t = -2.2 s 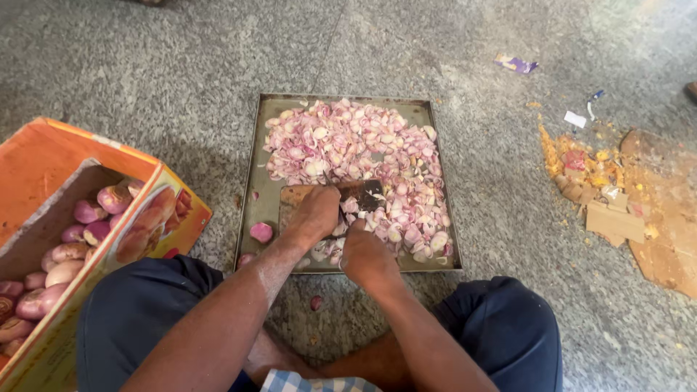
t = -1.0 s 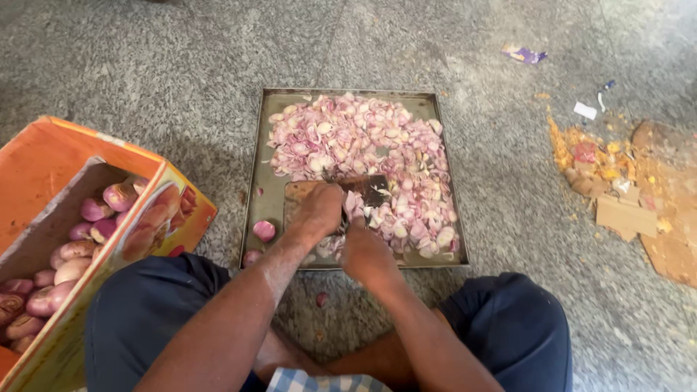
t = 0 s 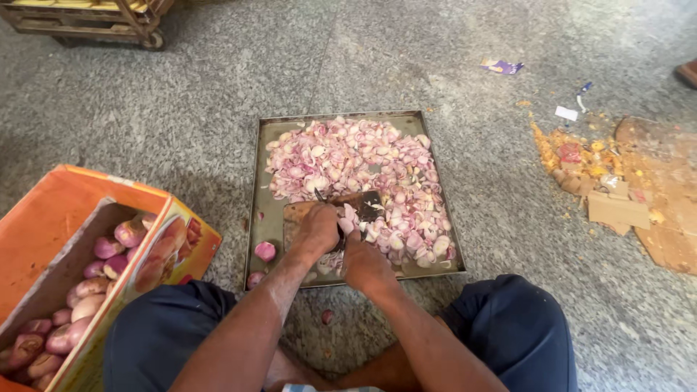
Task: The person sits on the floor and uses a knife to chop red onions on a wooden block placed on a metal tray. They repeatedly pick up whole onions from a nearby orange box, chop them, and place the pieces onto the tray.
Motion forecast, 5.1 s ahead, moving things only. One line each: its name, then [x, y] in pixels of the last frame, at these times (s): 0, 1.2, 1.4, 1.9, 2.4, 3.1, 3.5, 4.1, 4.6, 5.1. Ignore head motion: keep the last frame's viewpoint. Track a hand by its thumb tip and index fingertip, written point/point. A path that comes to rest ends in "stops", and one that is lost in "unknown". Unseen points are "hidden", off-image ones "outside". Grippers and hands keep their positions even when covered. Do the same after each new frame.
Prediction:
black-handled knife: [337, 223] [383, 213] [356, 222] [346, 227] [344, 237] stops
peeled red onion: [265, 252] hidden hidden [318, 222] [326, 224] [339, 228] [339, 228] stops
left hand: [334, 225]/[337, 216] [304, 237]/[284, 201] [275, 246]/[272, 241] [325, 235]/[312, 208] [326, 216]/[328, 217] [329, 224]/[330, 223] [328, 221]/[331, 220] [343, 217]/[330, 224] [334, 224]/[335, 226] [337, 220]/[336, 218]
right hand: [351, 264]/[356, 238] [388, 258]/[402, 235] [367, 265]/[377, 243] [354, 268]/[364, 247] [364, 273]/[363, 256] [350, 264]/[354, 250] [344, 267]/[353, 253] [342, 266]/[350, 250] [347, 268]/[352, 251] [350, 252]/[355, 236]

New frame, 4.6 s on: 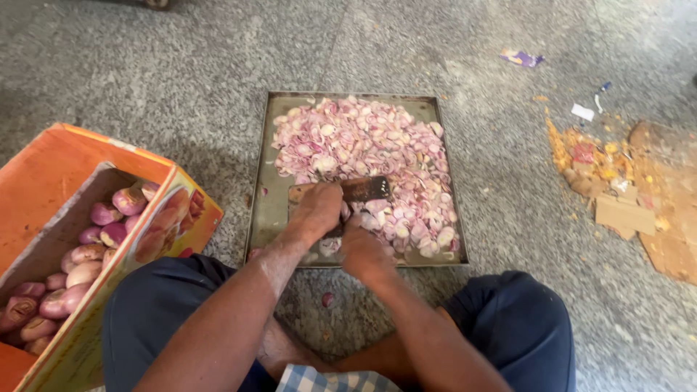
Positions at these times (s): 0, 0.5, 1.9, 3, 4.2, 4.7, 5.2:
black-handled knife: [341, 216] [343, 217] [345, 215] [339, 206] [333, 203] [344, 208] [341, 209]
peeled red onion: [255, 254] [255, 254] hidden [344, 212] [342, 206] stops
left hand: [338, 207]/[338, 210] [340, 203]/[340, 202] [263, 232]/[261, 230] [333, 200]/[336, 203] [343, 205]/[335, 204] [331, 200]/[333, 199] [338, 203]/[336, 201]
right hand: [348, 252]/[354, 236] [352, 237]/[358, 221] [358, 261]/[363, 234] [351, 244]/[359, 223] [335, 248]/[345, 230] [358, 249]/[364, 230] [346, 249]/[357, 225]

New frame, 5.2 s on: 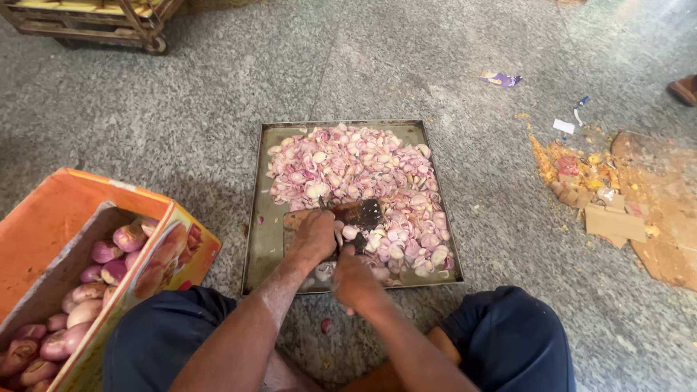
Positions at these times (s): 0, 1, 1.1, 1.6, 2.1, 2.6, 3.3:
black-handled knife: [337, 234] [335, 234] [332, 230] [338, 233] [362, 218] [385, 203] [386, 210]
left hand: [334, 227]/[332, 225] [324, 234]/[325, 227] [326, 235]/[326, 229] [331, 228]/[334, 222] [323, 260]/[317, 207] [324, 291]/[323, 284] [320, 288]/[345, 227]
right hand: [344, 274]/[353, 249] [348, 270]/[353, 248] [348, 269]/[354, 247] [357, 275]/[359, 254] [397, 259]/[399, 233] [390, 249]/[408, 221] [395, 252]/[414, 228]

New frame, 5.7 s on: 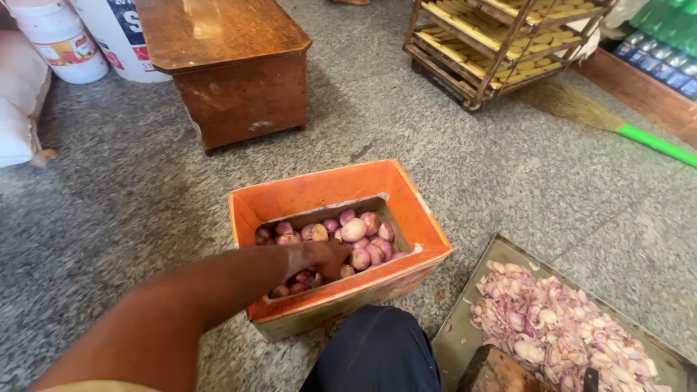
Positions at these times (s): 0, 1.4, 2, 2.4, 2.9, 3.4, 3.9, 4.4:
handful of red onions: hidden hidden hidden [335, 269] [332, 247] [529, 301] [456, 374] [447, 391]
left hand: [338, 288]/[345, 264] [341, 299]/[355, 294] [342, 301]/[360, 297] [339, 295]/[351, 290] [335, 266]/[339, 264] [466, 256]/[461, 252] [435, 338]/[424, 341] [435, 320]/[425, 318]

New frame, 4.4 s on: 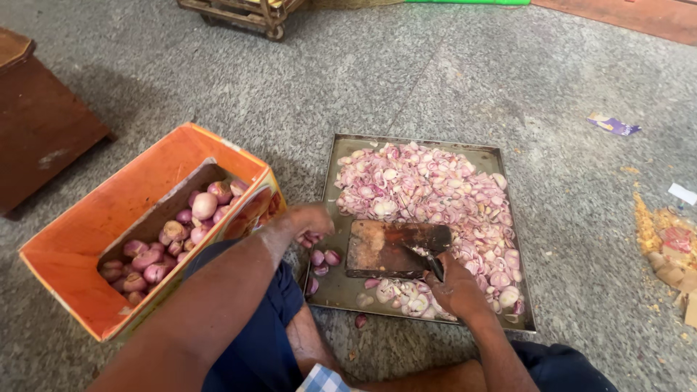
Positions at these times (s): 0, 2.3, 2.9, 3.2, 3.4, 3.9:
black-handled knife: [426, 256] [441, 235] [426, 243] [420, 245] [419, 248] [408, 242]
left hand: [332, 230]/[326, 234] [218, 229]/[217, 229] [211, 242]/[210, 230] [213, 240]/[213, 236] [210, 245]/[206, 238] [244, 164]/[253, 154]
right hand: [427, 272]/[436, 258] [433, 270]/[446, 269] [427, 282]/[437, 282] [423, 281]/[433, 280] [423, 284]/[433, 281] [411, 274]/[423, 269]

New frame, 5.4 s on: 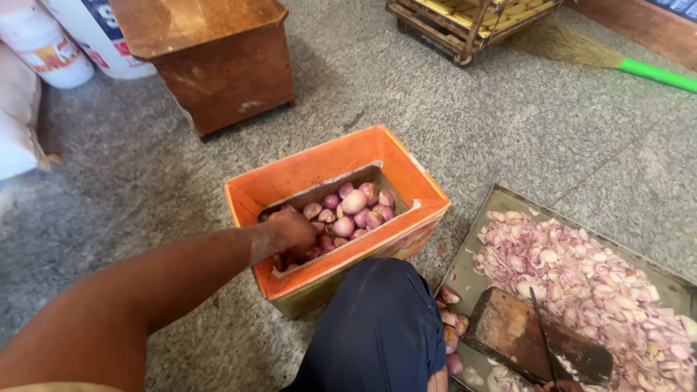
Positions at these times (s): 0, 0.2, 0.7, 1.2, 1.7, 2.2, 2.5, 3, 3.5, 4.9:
black-handled knife: [543, 335] [547, 336] [527, 336] [528, 337] [524, 337] [535, 356] [525, 347] [526, 353] [531, 355] [521, 357]
handful of red onions: hidden hidden [309, 222] [317, 179] [427, 209] [465, 298] [460, 306] stops
left hand: [308, 253]/[320, 235] [305, 256]/[319, 238] [310, 238]/[324, 224] [313, 189]/[325, 179] [411, 211]/[418, 203] [461, 297]/[461, 291] [459, 288]/[442, 277] [464, 284]/[437, 277] [442, 282]/[447, 275] [498, 316]/[501, 317]
right hand: [533, 369]/[545, 369] [534, 372]/[548, 373] [518, 374]/[533, 375] [520, 369]/[536, 368] [517, 364]/[533, 360] [525, 373]/[544, 371] [519, 372]/[535, 369] [518, 378]/[532, 373] [526, 383]/[538, 377] outside/[522, 379]

